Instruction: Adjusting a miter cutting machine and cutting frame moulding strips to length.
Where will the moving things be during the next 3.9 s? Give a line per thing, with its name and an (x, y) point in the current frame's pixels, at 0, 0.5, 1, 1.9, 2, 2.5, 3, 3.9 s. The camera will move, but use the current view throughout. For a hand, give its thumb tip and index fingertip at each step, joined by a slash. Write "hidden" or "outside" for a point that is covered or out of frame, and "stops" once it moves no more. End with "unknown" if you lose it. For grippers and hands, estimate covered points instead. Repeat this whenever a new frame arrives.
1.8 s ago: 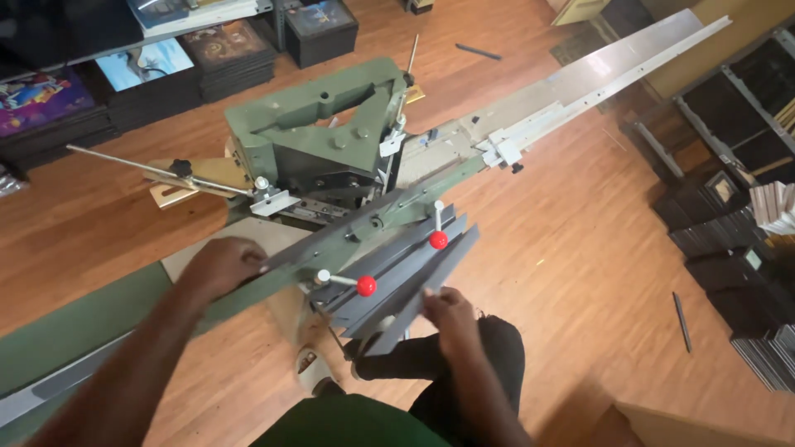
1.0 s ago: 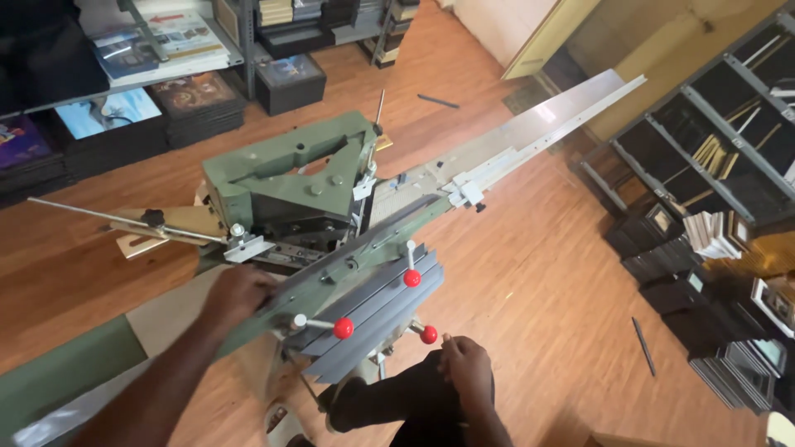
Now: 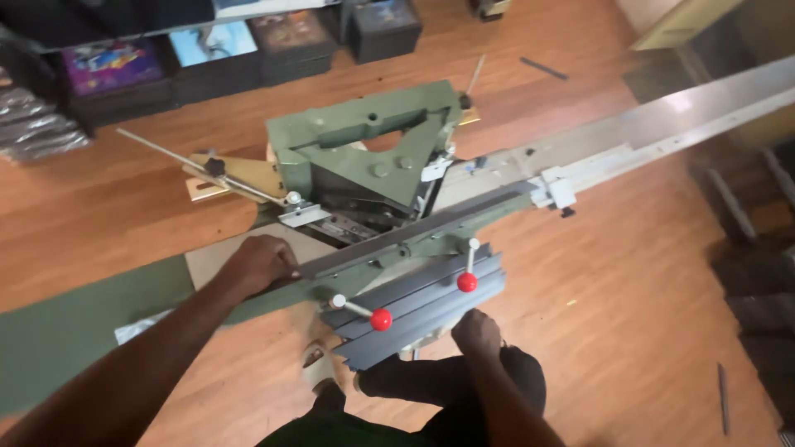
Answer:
long grey moulding strip: (335, 260) (318, 265) (314, 268) (312, 267) (312, 268) (310, 266) (326, 245) (356, 219)
short grey moulding offcut: hidden hidden hidden hidden hidden hidden (471, 192) (561, 157)
adjustment lever with red knob: (472, 330) (473, 332) (480, 324) (472, 334) (486, 320) (494, 302) (473, 307) (473, 307)
green miter cutter head: (370, 149) (361, 162) (361, 158) (367, 157) (370, 163) (369, 171) (395, 93) (395, 93)
left hand: (294, 271)/(287, 269) (285, 274)/(281, 271) (281, 279)/(277, 276) (275, 273)/(274, 273) (276, 276)/(274, 274) (273, 274)/(273, 273) (292, 253)/(292, 253) (312, 224)/(315, 221)
right hand: (463, 321)/(466, 323) (462, 322)/(465, 321) (454, 307)/(464, 298) (455, 318)/(460, 318) (461, 297)/(467, 292) (469, 287)/(471, 284) (496, 280)/(504, 281) (596, 189)/(603, 187)

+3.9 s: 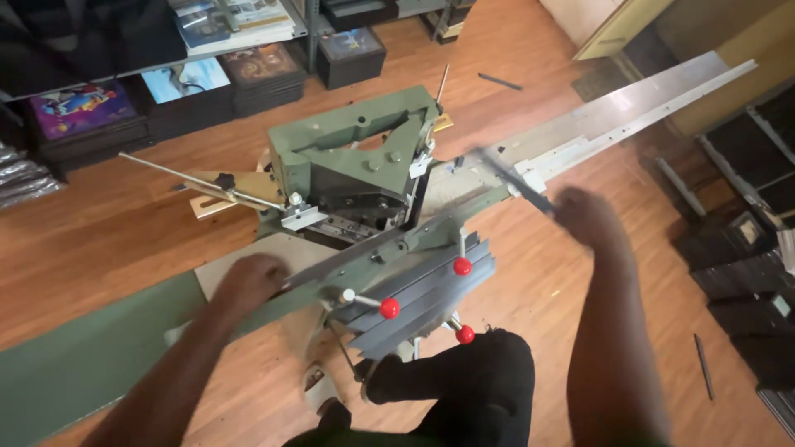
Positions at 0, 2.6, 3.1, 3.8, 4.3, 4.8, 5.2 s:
long grey moulding strip: (325, 266) (400, 213) (417, 208) (410, 205) (418, 209) stops
short grey moulding offcut: (515, 183) (438, 324) stops
adjustment lever with red knob: (465, 334) (465, 334) (465, 334) (465, 334) (458, 313) (459, 313) (453, 315)
green miter cutter head: (358, 149) (358, 149) (358, 149) (358, 149) (358, 149) (358, 149) (349, 120)
left hand: (281, 277)/(284, 274) (438, 197)/(429, 191) (462, 188)/(475, 173) (424, 187)/(478, 177) (473, 183)/(490, 169) (460, 189)/(480, 178) (434, 194)/(473, 184)

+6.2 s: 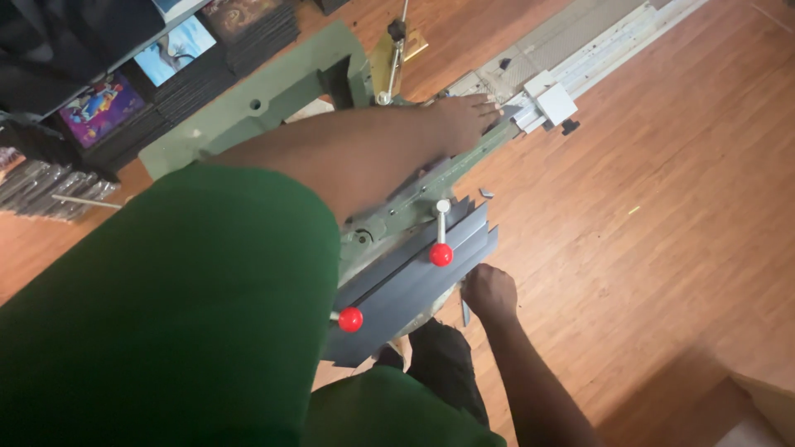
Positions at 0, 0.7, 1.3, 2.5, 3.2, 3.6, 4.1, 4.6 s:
long grey moulding strip: (416, 180) (417, 184) (413, 185) (403, 183) (398, 181) (394, 181) (422, 164) (418, 139)
adjustment lever with red knob: (487, 289) (496, 272) (482, 293) (491, 254) (488, 228) (486, 228) (492, 231) (484, 219)
green miter cutter head: (261, 112) (264, 121) (260, 118) (253, 119) (266, 107) (248, 126) (294, 132) (294, 132)
left hand: (470, 139)/(495, 115) (472, 140)/(495, 115) (468, 136)/(493, 114) (455, 142)/(478, 114) (442, 149)/(465, 125) (437, 144)/(455, 125) (461, 139)/(476, 122) (412, 136)/(412, 123)
right hand: (468, 276)/(474, 283) (468, 261)/(472, 258) (465, 284)/(468, 287) (460, 250)/(467, 244) (455, 234)/(461, 229) (454, 236)/(457, 229) (457, 236)/(461, 229) (450, 216)/(457, 223)

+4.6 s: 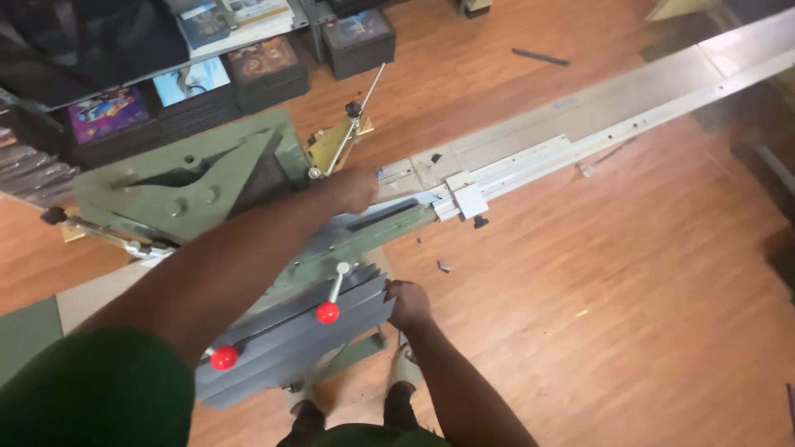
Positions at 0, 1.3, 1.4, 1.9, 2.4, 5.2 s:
long grey moulding strip: (366, 216) (662, 136) (562, 341) (412, 404) hidden hidden
bundle of grey moulding strips: (294, 337) (294, 337) (294, 337) (297, 355) (388, 401) outside
adjustment lever with red knob: (405, 303) (414, 316) (411, 326) (395, 386) (395, 386) hidden
left hand: (361, 212)/(364, 201) (599, 160)/(577, 146) (496, 328)/(496, 312) (355, 385)/(363, 372) (369, 441)/(367, 378) outside
right hand: (382, 292)/(387, 300) (384, 305)/(392, 303) (388, 324)/(400, 294) (402, 390)/(391, 398) (400, 405)/(374, 386) outside

